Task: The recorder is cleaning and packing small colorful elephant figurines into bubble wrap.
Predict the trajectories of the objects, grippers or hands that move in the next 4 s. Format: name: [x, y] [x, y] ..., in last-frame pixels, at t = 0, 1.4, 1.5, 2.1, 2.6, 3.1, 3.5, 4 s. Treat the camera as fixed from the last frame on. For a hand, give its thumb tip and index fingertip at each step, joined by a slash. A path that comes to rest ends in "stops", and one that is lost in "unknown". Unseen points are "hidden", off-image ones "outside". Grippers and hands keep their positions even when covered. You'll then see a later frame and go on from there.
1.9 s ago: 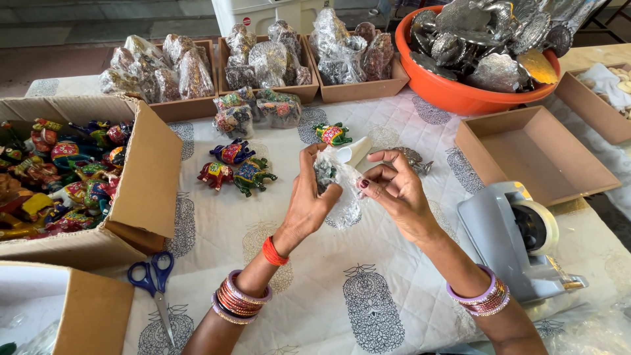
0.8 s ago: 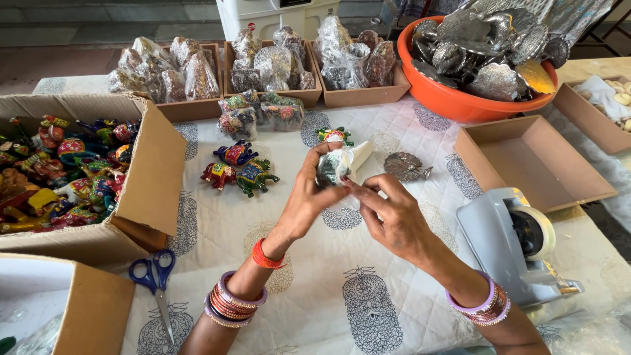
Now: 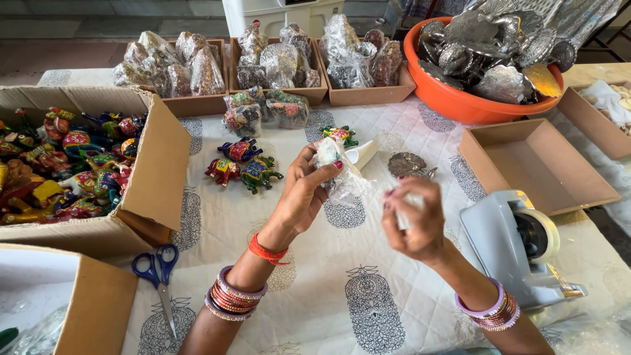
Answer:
plastic-wrapped green elephant figurine: [333, 166] [354, 171] [356, 171] [341, 165] [352, 166] stops
left hand: [336, 167]/[334, 142] [371, 190]/[349, 145] [377, 197]/[352, 146] [345, 181]/[343, 143] [358, 190]/[349, 140] [362, 191]/[353, 146] [358, 192]/[358, 167] [356, 186]/[350, 174]
right hand: [391, 202]/[394, 187] [377, 187]/[396, 176] [379, 186]/[399, 176] [378, 199]/[389, 189] [360, 187]/[359, 165] [364, 175]/[364, 166] [368, 176]/[378, 139] [417, 184]/[404, 177]

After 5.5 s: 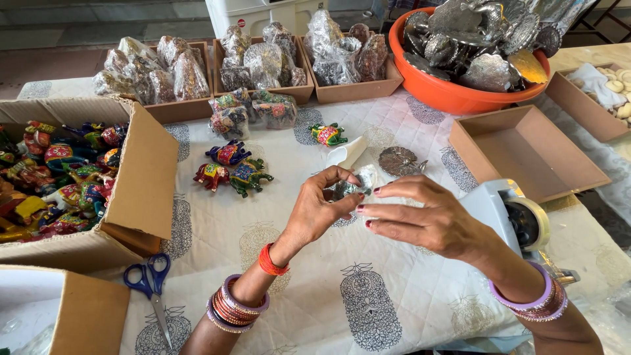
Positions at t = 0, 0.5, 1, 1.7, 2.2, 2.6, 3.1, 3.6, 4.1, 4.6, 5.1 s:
plastic-wrapped green elephant figurine: [351, 188] [359, 185] [368, 178] [366, 175] [381, 188] [360, 166] [347, 158] [357, 166] [351, 174] [347, 179] [349, 181]
left hand: [359, 198]/[356, 186] [364, 199]/[362, 184] [380, 216]/[374, 184] [373, 208]/[377, 178] [360, 216]/[400, 199] [361, 200]/[342, 140] [344, 184]/[340, 146] [345, 189]/[339, 154] [328, 182]/[330, 163] [334, 172]/[336, 155] [337, 175]/[334, 171]
right hand: [381, 234]/[371, 224] [381, 202]/[384, 198] [391, 188]/[391, 181] [388, 187]/[390, 177] [398, 210]/[402, 156] [399, 165]/[387, 144] [355, 186]/[361, 149] [357, 183]/[373, 158] [352, 190]/[366, 166] [351, 196]/[365, 169] [347, 199]/[360, 173]

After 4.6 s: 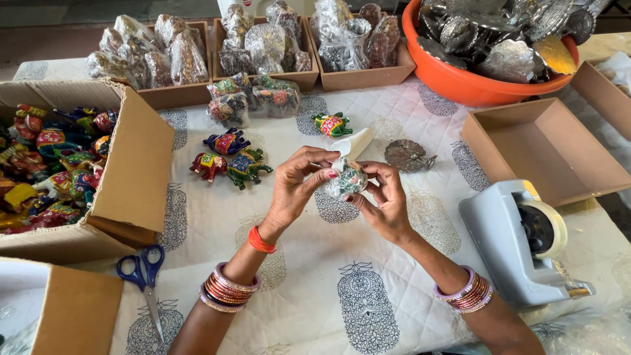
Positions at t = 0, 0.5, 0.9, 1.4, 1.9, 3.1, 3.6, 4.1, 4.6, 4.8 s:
plastic-wrapped green elephant figurine: [346, 180] [348, 183] [342, 190] [337, 189] [347, 189] [348, 193] [348, 194] [345, 191] [347, 194] [350, 195]
left hand: [332, 172]/[335, 155] [335, 178]/[331, 173] [336, 180]/[340, 166] [334, 171]/[341, 164] [332, 175]/[354, 162] [357, 207]/[361, 179] [356, 210]/[360, 179] [354, 201]/[358, 178] [356, 207]/[359, 179] [358, 209]/[362, 180]
right hand: [349, 198]/[366, 170] [346, 200]/[361, 174] [354, 203]/[355, 174] [357, 194]/[354, 173] [371, 185]/[370, 172] [367, 195]/[364, 190] [369, 202]/[368, 194] [366, 202]/[362, 189] [362, 196]/[357, 191] [363, 199]/[364, 192]

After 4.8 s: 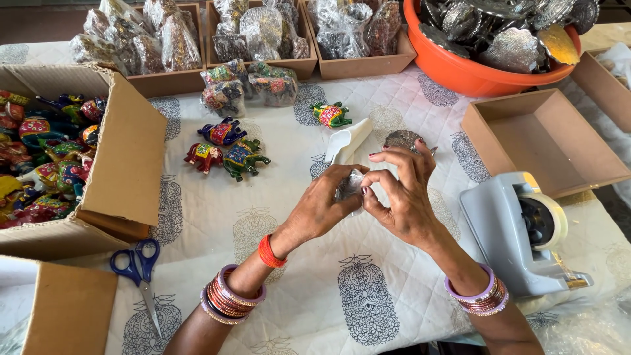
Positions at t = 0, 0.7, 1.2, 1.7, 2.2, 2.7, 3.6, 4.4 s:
plastic-wrapped green elephant figurine: [351, 185] [352, 189] [353, 192] [356, 197] [357, 202] [354, 199] [360, 201] [361, 200]
left hand: [359, 200]/[363, 169] [359, 204]/[357, 176] [345, 176]/[369, 167] [346, 178]/[372, 172] [357, 193]/[365, 164] [357, 191]/[368, 173] [363, 194]/[373, 177] [362, 194]/[372, 175]
right hand: [364, 190]/[366, 183] [384, 177]/[385, 172] [385, 168]/[384, 159] [380, 161]/[379, 153] [362, 175]/[352, 173] [371, 179]/[361, 176] [384, 163]/[381, 156] [373, 177]/[371, 176]

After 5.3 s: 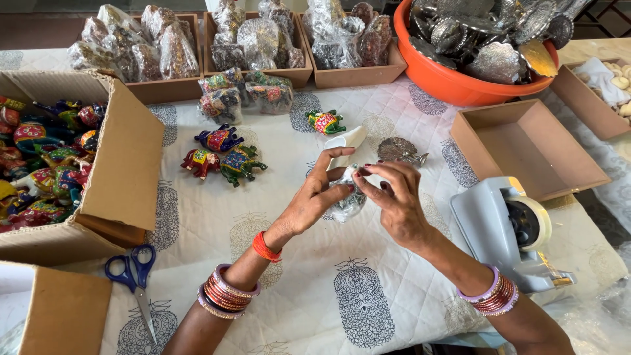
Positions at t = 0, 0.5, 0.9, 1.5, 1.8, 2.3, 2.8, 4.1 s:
plastic-wrapped green elephant figurine: [347, 196] [352, 191] [351, 190] [331, 173] [305, 104] [275, 105] [271, 106] [270, 108]
left hand: [346, 191]/[353, 152] [348, 193]/[353, 155] [346, 188]/[352, 155] [322, 173]/[317, 139] [308, 161]/[315, 158] [340, 169]/[339, 185] [341, 176]/[336, 191] [336, 187]/[330, 196]
right hand: [380, 188]/[354, 178] [381, 177]/[372, 159] [366, 190]/[354, 168] [331, 181]/[331, 152] [298, 121]/[306, 92] [268, 122]/[272, 97] [270, 124]/[282, 91] [319, 115]/[308, 88]

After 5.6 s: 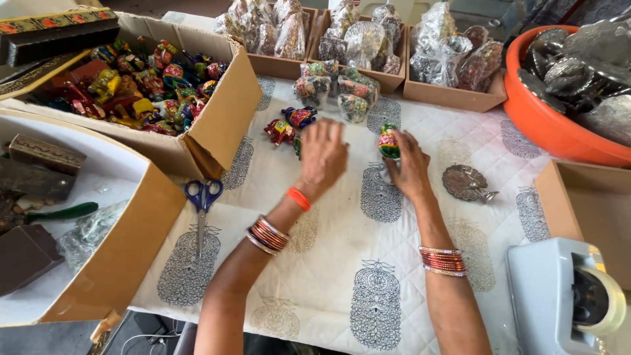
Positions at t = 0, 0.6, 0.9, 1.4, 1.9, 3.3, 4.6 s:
green elephant figurine with blue saddle: [300, 148] [316, 172] [320, 176] [320, 169] [327, 173] [366, 161] [382, 152]
green elephant figurine with red saddle: [388, 143] [378, 151] [379, 152] [337, 145] stops
white cleaning cloth: [388, 175] [394, 180] [395, 171] [401, 148] [390, 142] [382, 130] [368, 140]
left hand: [346, 145]/[339, 125] [325, 186]/[316, 153] [324, 195]/[320, 156] [305, 169]/[324, 156] [313, 169]/[327, 156] [361, 141]/[378, 129] [349, 132]/[383, 139]
right hand: [385, 161]/[396, 131] [371, 170]/[385, 131] [373, 173]/[409, 131] [406, 157]/[418, 134] [401, 153]/[404, 130] [380, 163]/[384, 138] [367, 167]/[372, 145]

